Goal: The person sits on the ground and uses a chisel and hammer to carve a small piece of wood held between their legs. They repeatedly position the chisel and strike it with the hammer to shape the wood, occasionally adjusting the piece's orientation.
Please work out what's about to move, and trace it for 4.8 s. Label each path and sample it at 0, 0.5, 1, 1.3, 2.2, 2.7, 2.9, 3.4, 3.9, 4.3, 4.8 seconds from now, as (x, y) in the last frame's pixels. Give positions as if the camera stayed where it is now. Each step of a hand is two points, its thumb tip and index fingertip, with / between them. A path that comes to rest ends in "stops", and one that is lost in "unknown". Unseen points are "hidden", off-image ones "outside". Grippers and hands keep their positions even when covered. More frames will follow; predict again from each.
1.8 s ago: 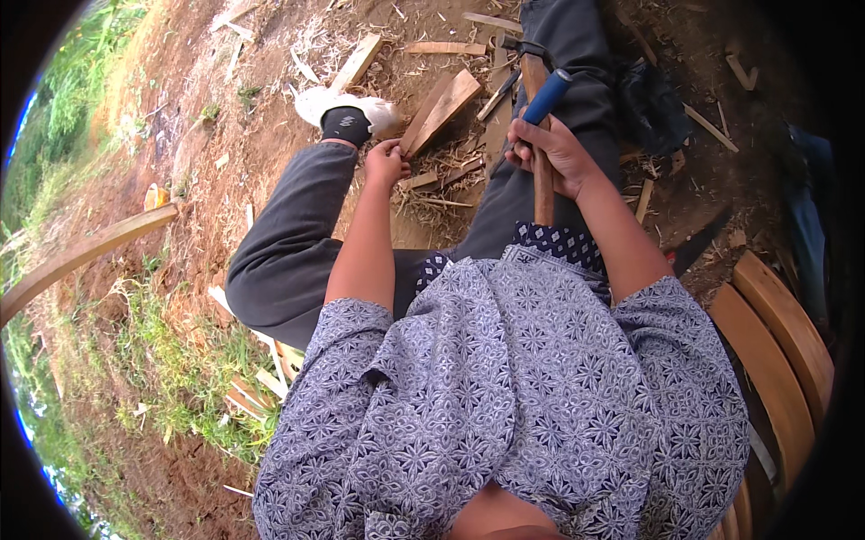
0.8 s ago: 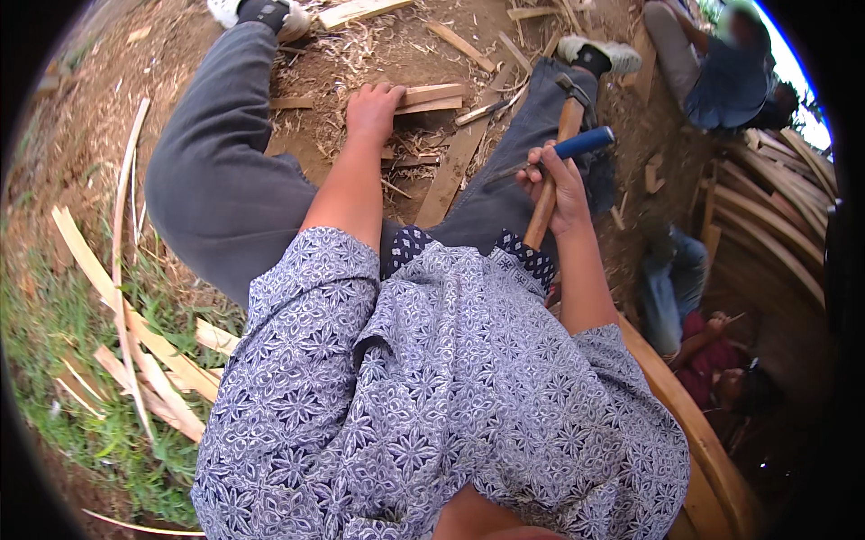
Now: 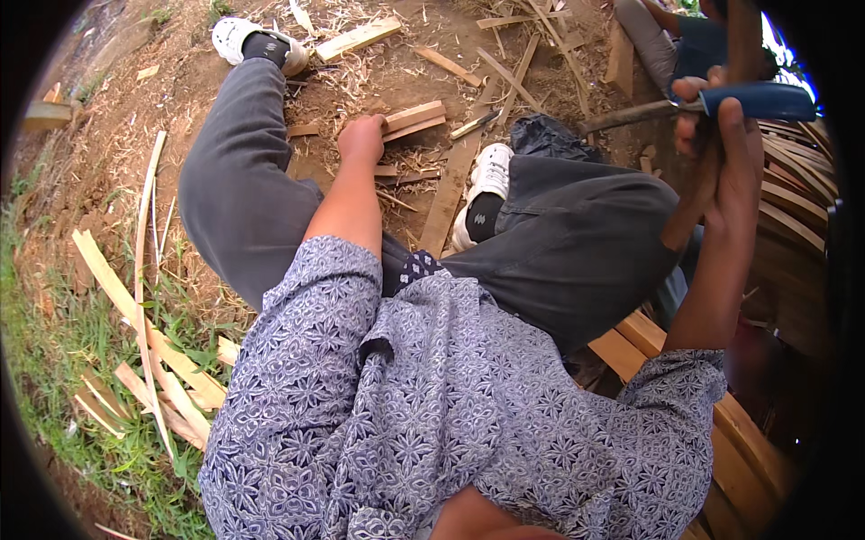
claw hammer with wooden handle: (723, 115) (689, 126) (694, 148) (691, 148) (652, 117) (525, 69) (561, 87) (648, 144) (645, 139) (650, 148) (660, 155)
blue-handled chisel: (705, 104) (664, 85) (662, 98) (659, 99) (614, 70) (460, 31) (395, 53) (425, 85) (432, 84) stops
small wooden workpiece: (406, 119) (397, 129) (397, 125) (394, 125) (438, 114) stops
left hand: (374, 132)/(379, 127) (362, 145)/(365, 136) (364, 143)/(363, 135) (363, 145)/(362, 135) (448, 37)/(426, 14) (497, 39)/(473, 5) (415, 57)/(404, 35) (441, 97)/(434, 85) (446, 98)/(442, 86) stops
right hand: (729, 101)/(701, 75) (693, 67)/(658, 52) (699, 87)/(654, 73) (696, 91)/(653, 82) (637, 42)/(601, 28) (480, 67)/(491, 45) (519, 63)/(532, 66) (621, 96)/(621, 105) (618, 99)/(613, 105) (628, 102)/(618, 109) (644, 114)/(625, 118)

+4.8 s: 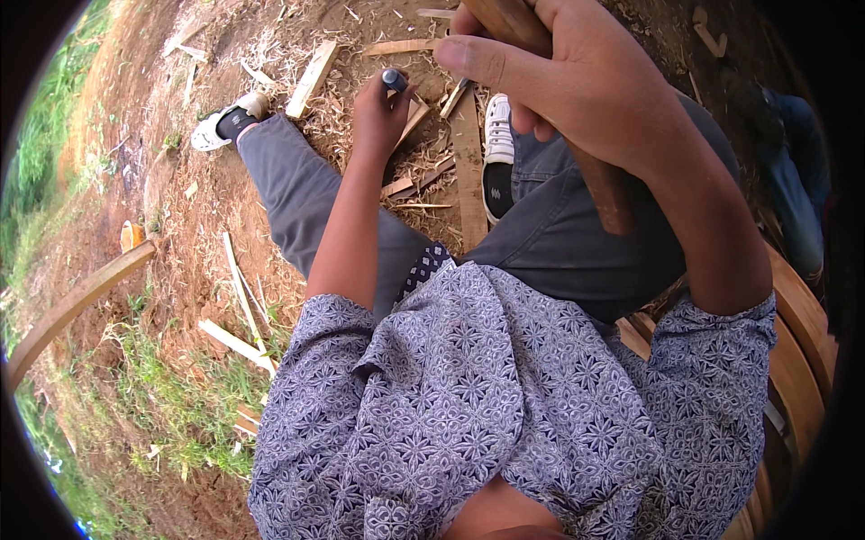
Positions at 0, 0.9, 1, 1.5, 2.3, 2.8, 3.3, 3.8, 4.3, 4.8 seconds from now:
claw hammer with wooden handle: (547, 57) (549, 67) (551, 67) (548, 69) (549, 71) (553, 66) (493, 44) (442, 91) (454, 94) (451, 108)
blue-handled chisel: (395, 82) (393, 82) (392, 81) (392, 81) (395, 81) (398, 78) (401, 80) (414, 68) (411, 68) (419, 66)
left hand: (413, 88)/(403, 78) (409, 87)/(400, 77) (409, 87)/(399, 77) (410, 87)/(399, 77) (412, 87)/(400, 78) (414, 85)/(402, 78) (414, 82)/(405, 77) (426, 75)/(418, 66) (428, 75)/(418, 63) (430, 75)/(423, 59)
right hand: (442, 42)/(468, 46) (436, 43)/(472, 53) (431, 49)/(471, 53) (435, 43)/(468, 54) (434, 54)/(464, 59) (453, 31)/(472, 37) (478, 67)/(469, 31) (403, 80)/(404, 72) (424, 82)/(414, 69) (431, 79)/(425, 69)

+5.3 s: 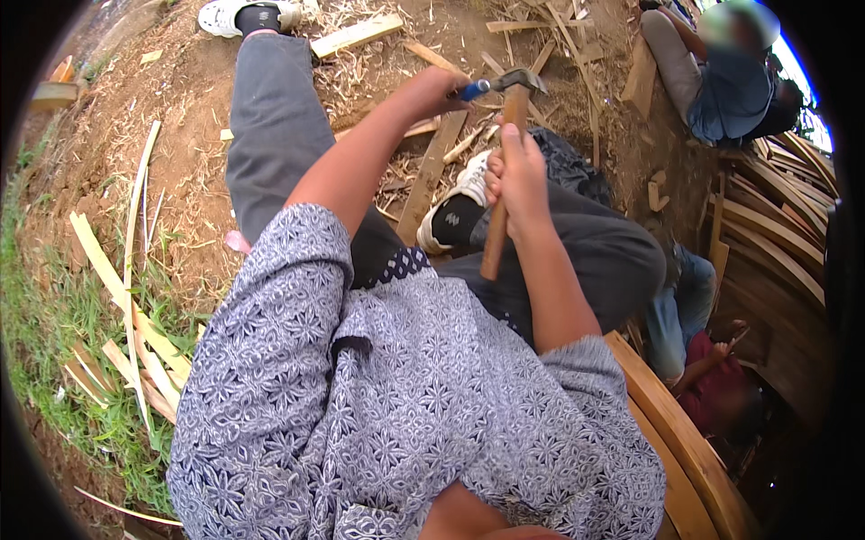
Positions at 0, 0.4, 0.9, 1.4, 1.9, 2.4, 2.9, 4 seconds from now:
claw hammer with wooden handle: (508, 169) (507, 165) (496, 137) (493, 126) (536, 145) (529, 136) (518, 130) (501, 126)
blue-handled chisel: (461, 94) (457, 91) (455, 109) (458, 105) (493, 119) (487, 104) (481, 104) (467, 103)
small wooden workpiece: (419, 124) (419, 124) (408, 123) (399, 122) stops
left hand: (464, 107)/(469, 90) (464, 106)/(466, 89) (460, 125)/(464, 104) (376, 141)/(372, 124) (377, 146)/(375, 130) (376, 135)/(375, 120) (374, 137)/(372, 126) (373, 138)/(373, 127)
right hand: (519, 119)/(501, 111) (516, 126)/(501, 119) (469, 107)/(488, 104) (481, 98)/(485, 97) (548, 116)/(547, 123) (536, 100)/(538, 103) (511, 97)/(520, 102) (488, 94)/(505, 92)

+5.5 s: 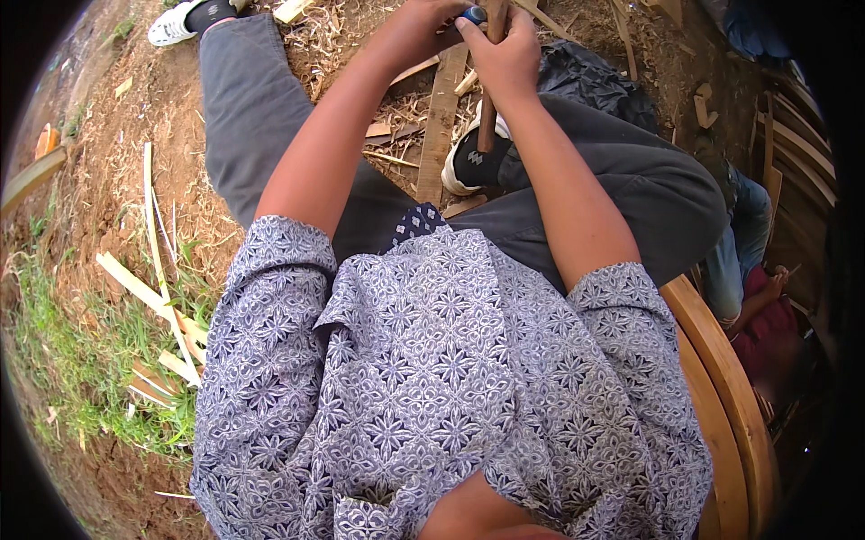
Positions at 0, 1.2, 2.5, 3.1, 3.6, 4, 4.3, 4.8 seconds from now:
claw hammer with wooden handle: (492, 57) (527, 101) (521, 106) (515, 111) (521, 113) (523, 117) stops
blue-handled chisel: (466, 19) (453, 23) (412, 27) (370, 29) (361, 48) (377, 48) (389, 42) (400, 40)
left hand: (464, 32)/(469, 11) (459, 37)/(458, 17) (428, 34)/(420, 25) (380, 23)/(370, 17) (359, 38)/(346, 41) (398, 52)/(388, 39) (407, 48)/(400, 34) (416, 48)/(410, 32)
right hand: (463, 19)/(493, 6) (525, 49)/(504, 41) (507, 47)/(501, 66) (515, 50)/(493, 45) (517, 50)/(507, 61) (520, 53)/(513, 71) (521, 54)/(516, 75) (522, 55)/(507, 63)

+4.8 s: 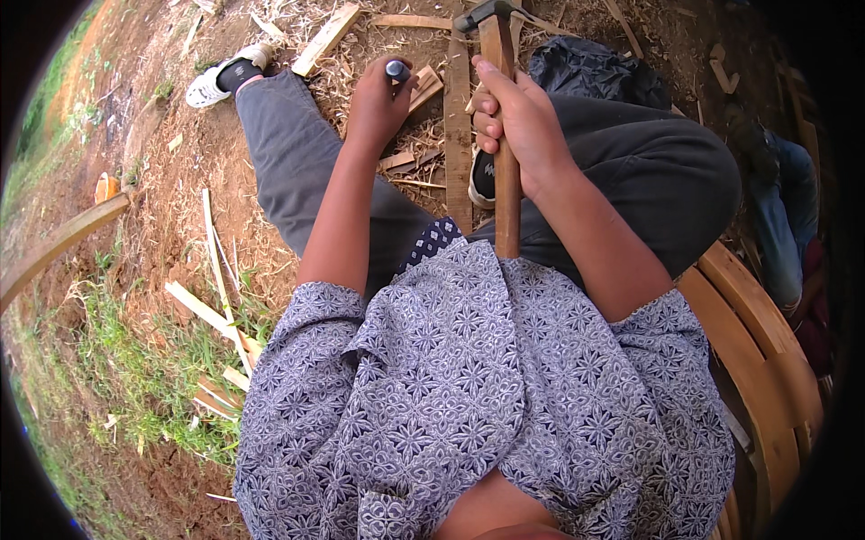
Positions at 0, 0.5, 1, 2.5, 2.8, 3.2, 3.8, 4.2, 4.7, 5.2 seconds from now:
claw hammer with wooden handle: (504, 121) (504, 122) (505, 123) (486, 120) (488, 111) (504, 112) (499, 117) (498, 119) stops
blue-handled chisel: (399, 74) (400, 73) (401, 73) (414, 65) (411, 62) (371, 64) (402, 76) (375, 77) (385, 77) (385, 76)
small wooden workpiece: (420, 84) (420, 84) (420, 84) (420, 84) (420, 84) (420, 84) (420, 84) (384, 117) (354, 143) (354, 143)
left hand: (414, 78)/(405, 66) (414, 77)/(407, 67) (415, 79)/(408, 66) (424, 66)/(422, 54) (425, 69)/(423, 56) (369, 56)/(361, 55) (416, 78)/(407, 64) (394, 81)/(383, 70) (399, 84)/(389, 72) (400, 82)/(390, 72)
right hand: (480, 64)/(476, 75) (480, 66)/(484, 83) (480, 65)/(477, 77) (454, 91)/(447, 86) (459, 72)/(448, 69) (478, 62)/(462, 65) (472, 71)/(455, 74) unknown

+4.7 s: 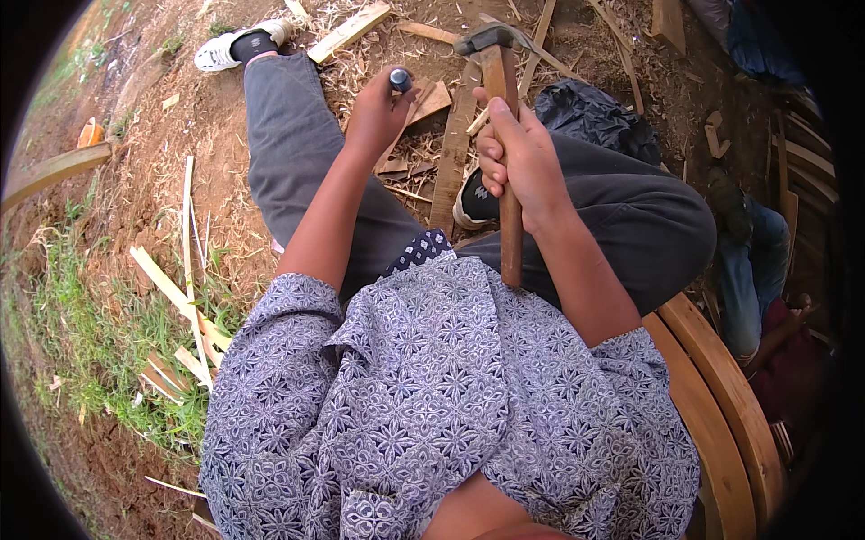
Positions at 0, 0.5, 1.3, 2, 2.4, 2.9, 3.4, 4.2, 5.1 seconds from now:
claw hammer with wooden handle: (508, 148) (507, 149) (504, 141) (508, 124) (473, 154) (484, 106) (492, 116) (491, 140) (492, 150)
blue-handled chisel: (401, 82) (401, 81) (421, 73) (418, 65) (419, 77) (423, 72) (414, 70) (367, 77) (376, 88)
left hand: (414, 92)/(407, 78) (415, 91)/(408, 78) (435, 83)/(425, 64) (432, 78)/(423, 61) (438, 84)/(426, 66) (435, 84)/(424, 69) (426, 79)/(416, 65) (363, 67)/(357, 65) (386, 85)/(377, 78)
right hand: (496, 101)/(471, 98) (495, 102)/(470, 98) (484, 95)/(467, 88) (492, 80)/(474, 71) (448, 108)/(443, 103) (453, 105)/(448, 93) (465, 95)/(455, 86) (473, 92)/(455, 94) (470, 103)/(455, 105)

